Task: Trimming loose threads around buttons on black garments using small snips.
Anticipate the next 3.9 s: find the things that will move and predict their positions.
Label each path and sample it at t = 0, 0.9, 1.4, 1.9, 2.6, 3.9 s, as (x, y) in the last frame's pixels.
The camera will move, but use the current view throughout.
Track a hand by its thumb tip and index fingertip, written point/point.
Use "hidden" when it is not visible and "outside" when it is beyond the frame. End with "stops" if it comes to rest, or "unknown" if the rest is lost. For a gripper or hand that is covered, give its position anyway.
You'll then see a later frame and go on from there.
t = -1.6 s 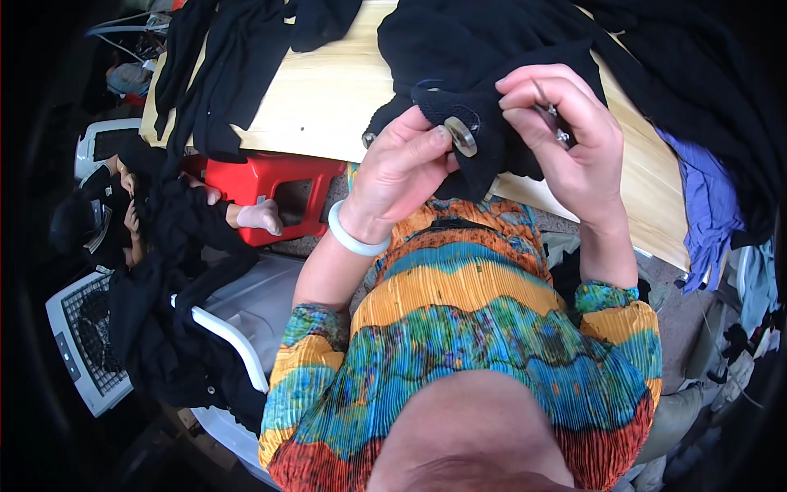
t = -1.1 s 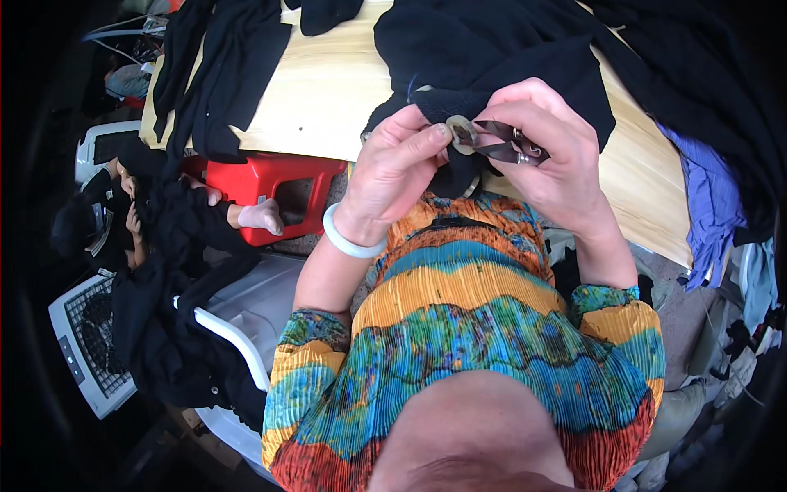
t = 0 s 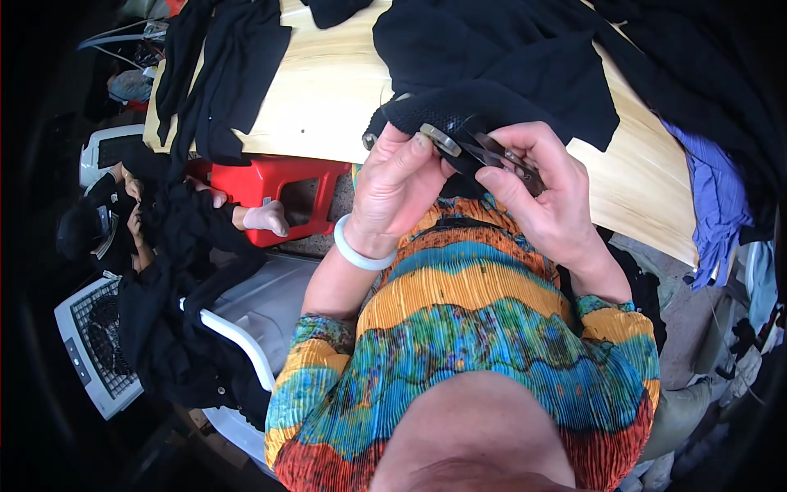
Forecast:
small metal thread snips: (507, 161) (501, 148) (557, 79) (616, 81) (607, 83) (586, 56)
left hand: (419, 137)/(436, 98) (427, 132)/(442, 96) (421, 126)/(435, 92) (408, 107)/(434, 85) (415, 93)/(430, 87) (429, 130)/(445, 123)
right hand: (477, 177)/(495, 144) (475, 164)/(492, 134) (524, 98)/(538, 70) (586, 68)/(593, 53) (560, 78)/(560, 72) (552, 58)/(545, 49)

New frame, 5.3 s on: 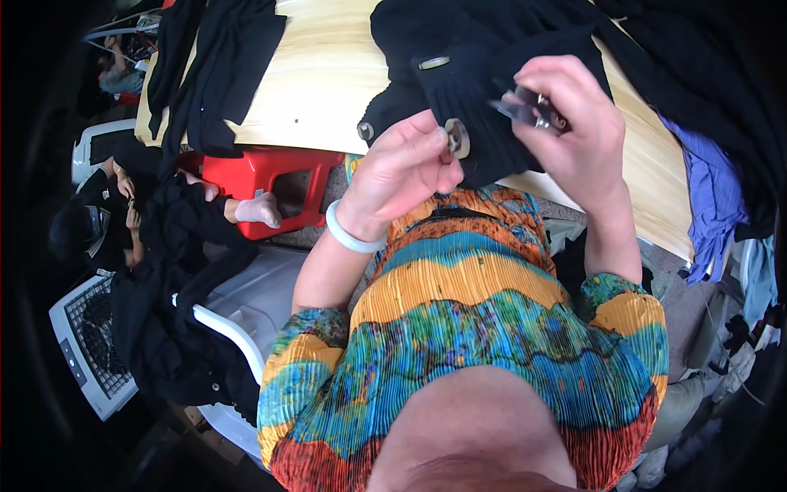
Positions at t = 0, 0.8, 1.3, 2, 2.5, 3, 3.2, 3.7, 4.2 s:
small metal thread snips: (534, 112) (577, 120) (494, 183) (530, 155) (529, 152) (545, 191) (525, 181) (513, 166) (510, 163)
black buttoned garment: (482, 68) (481, 69) (490, 73) (487, 68) (490, 72) (496, 77) (491, 76) stops
left hand: (440, 126)/(454, 124) (432, 124)/(451, 113) (436, 117)/(450, 121) (437, 140)/(461, 121) (440, 149)/(463, 119) (434, 155)/(454, 117) (426, 158)/(446, 113) (433, 157)/(450, 123) (422, 150)/(438, 111)
right hand: (518, 115)/(523, 95) (538, 114)/(531, 88) (514, 159)/(486, 141) (496, 159)/(482, 119) (516, 138)/(510, 123) (524, 209)/(533, 161) (502, 200)/(512, 163) (489, 180)/(501, 148) (489, 175)/(496, 147)

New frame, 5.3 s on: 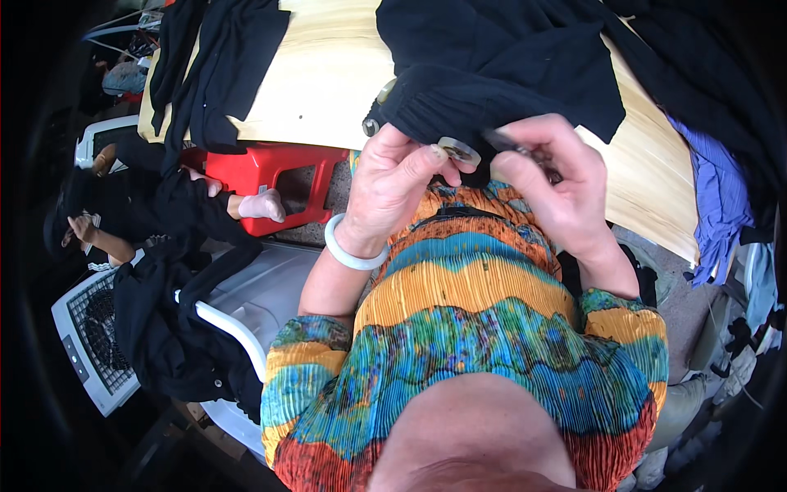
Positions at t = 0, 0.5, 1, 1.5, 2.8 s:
small metal thread snips: (526, 153) (529, 157) (709, 139) (444, 156) hidden
black buttoned garment: (497, 68) (495, 59) (506, 77) (498, 48) outside
left hand: (433, 149)/(447, 117) (446, 144)/(457, 113) (492, 167)/(502, 150) (392, 143)/(396, 108) unknown
right hand: (497, 158)/(504, 136) (503, 167)/(516, 91) (679, 131)/(687, 107) (461, 159)/(438, 125) unknown

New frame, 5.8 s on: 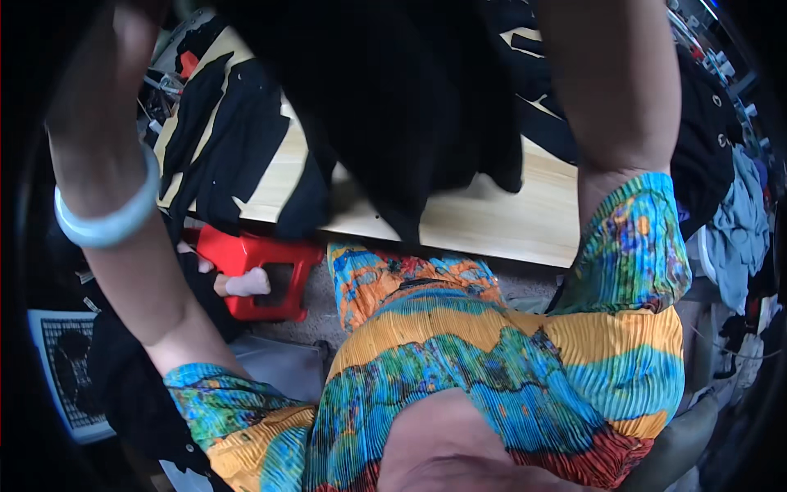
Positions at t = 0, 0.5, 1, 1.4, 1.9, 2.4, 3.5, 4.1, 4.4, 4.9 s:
small metal thread snips: hidden hidden hidden hidden hidden (359, 123) (347, 133) (345, 127) (341, 122) (351, 110)
black buttoned garment: hidden (208, 237) (160, 309) (268, 189) (246, 145) stops

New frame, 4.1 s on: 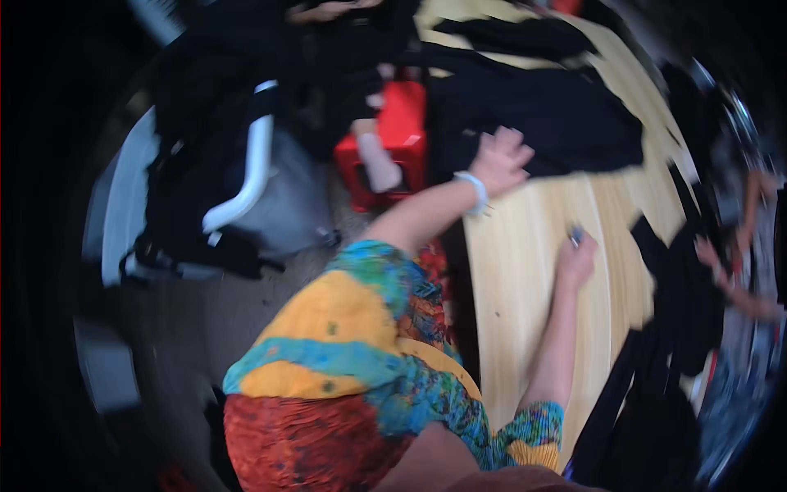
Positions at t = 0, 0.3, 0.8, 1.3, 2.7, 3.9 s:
small metal thread snips: (575, 236) (579, 229) (592, 234) (593, 233) (587, 232) (590, 245)
black buttoned garment: (215, 92) (215, 92) (215, 92) (215, 92) (215, 92) (189, 95)
left hand: (522, 175)/(526, 151) (520, 192)/(519, 167) (191, 172)/(173, 163) (189, 186)/(178, 182) (165, 224)/(154, 234) (192, 127)/(184, 122)
right hand: (573, 238)/(580, 231) (575, 235)/(583, 229) (589, 237)/(597, 233) (591, 236)/(599, 233) (588, 240)/(597, 234) (590, 253)/(596, 248)

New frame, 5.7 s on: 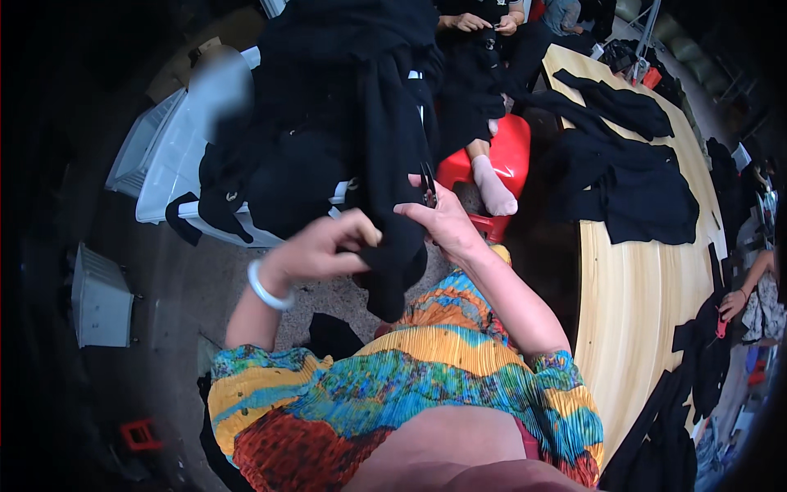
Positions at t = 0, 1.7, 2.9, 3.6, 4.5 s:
small metal thread snips: (428, 187) hidden hidden (650, 416) (655, 394)
black buttoned garment: (375, 129) (679, 450) (669, 383) (623, 401) (609, 389)
left hand: (368, 263)/(370, 246) (776, 221)/(777, 222) (739, 360)/(747, 354) (626, 378)/(644, 376) (635, 352)/(638, 367)
right hand: (400, 212)/(407, 183) (678, 483)/(692, 477) (697, 449)/(697, 438) (638, 404)/(657, 380) (642, 378)/(651, 362)

